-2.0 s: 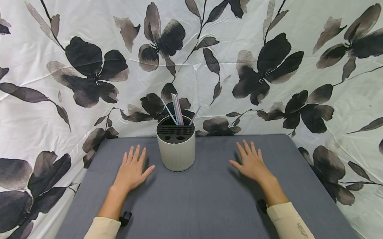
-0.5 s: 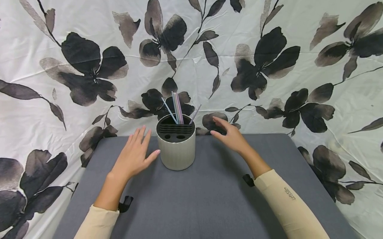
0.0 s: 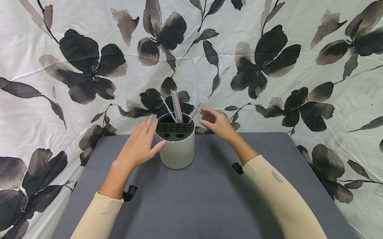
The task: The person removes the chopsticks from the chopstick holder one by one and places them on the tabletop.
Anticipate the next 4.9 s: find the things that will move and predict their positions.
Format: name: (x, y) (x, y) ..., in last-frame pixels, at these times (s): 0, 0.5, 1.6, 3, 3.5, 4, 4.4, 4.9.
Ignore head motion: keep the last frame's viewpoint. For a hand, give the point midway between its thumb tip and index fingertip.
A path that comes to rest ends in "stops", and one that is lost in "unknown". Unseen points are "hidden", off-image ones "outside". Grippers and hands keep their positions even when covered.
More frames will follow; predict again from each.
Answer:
purple straw-like chopstick: (194, 114) (194, 115) (193, 110) (227, 101) (225, 123) (221, 142) (217, 152) (212, 159)
left hand: (165, 131) (172, 128) unknown
right hand: (204, 115) (198, 115) (197, 105) (234, 94) (231, 114) (226, 129) (222, 140) (216, 147)

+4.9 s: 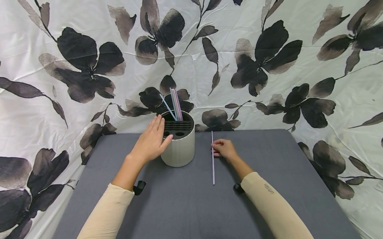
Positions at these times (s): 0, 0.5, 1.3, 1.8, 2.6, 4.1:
right hand: (216, 145) (214, 148) (214, 148) (212, 139) (200, 115) (186, 101)

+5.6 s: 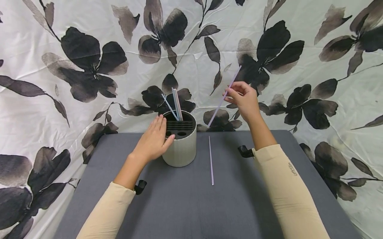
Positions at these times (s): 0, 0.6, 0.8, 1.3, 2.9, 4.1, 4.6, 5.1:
purple straw-like chopstick: (225, 96) (227, 123) (225, 131) (223, 146) (219, 158) stops
right hand: (232, 88) (233, 112) (231, 120) (228, 135) (222, 147) (216, 130) (205, 115) (192, 107)

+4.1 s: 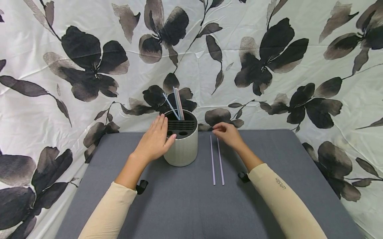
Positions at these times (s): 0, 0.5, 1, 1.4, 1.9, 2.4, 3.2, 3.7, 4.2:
pink straw-like chopstick: (181, 106) (181, 106) (181, 106) (181, 106) (182, 104) (184, 105) (192, 100) (206, 91) (229, 90)
right hand: (218, 130) (207, 115) (193, 107) (187, 105) (186, 104) (189, 103) (198, 91) (216, 81) (236, 83)

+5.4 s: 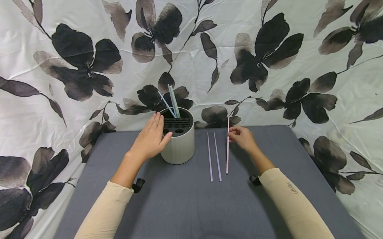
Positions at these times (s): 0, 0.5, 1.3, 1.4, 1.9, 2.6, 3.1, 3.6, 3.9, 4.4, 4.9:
pink straw-like chopstick: (228, 145) (227, 154) (226, 158) (226, 158) (225, 158) (226, 162) stops
right hand: (233, 133) (230, 141) (229, 146) (229, 146) (229, 145) (221, 129) (205, 114) (188, 106) (182, 104) (180, 103) (178, 102)

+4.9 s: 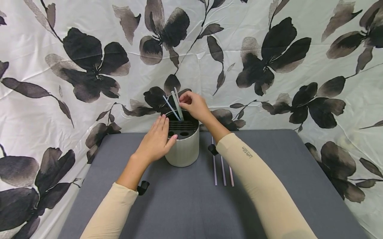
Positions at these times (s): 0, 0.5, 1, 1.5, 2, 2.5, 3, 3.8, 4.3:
pink straw-like chopstick: (180, 108) (180, 109) (187, 107) (197, 94) (219, 84) (238, 104) (244, 136) (240, 157) (238, 159)
right hand: (184, 102) (184, 103) (192, 96) (206, 81) (229, 71) (247, 91) (250, 121) (243, 140) (241, 144)

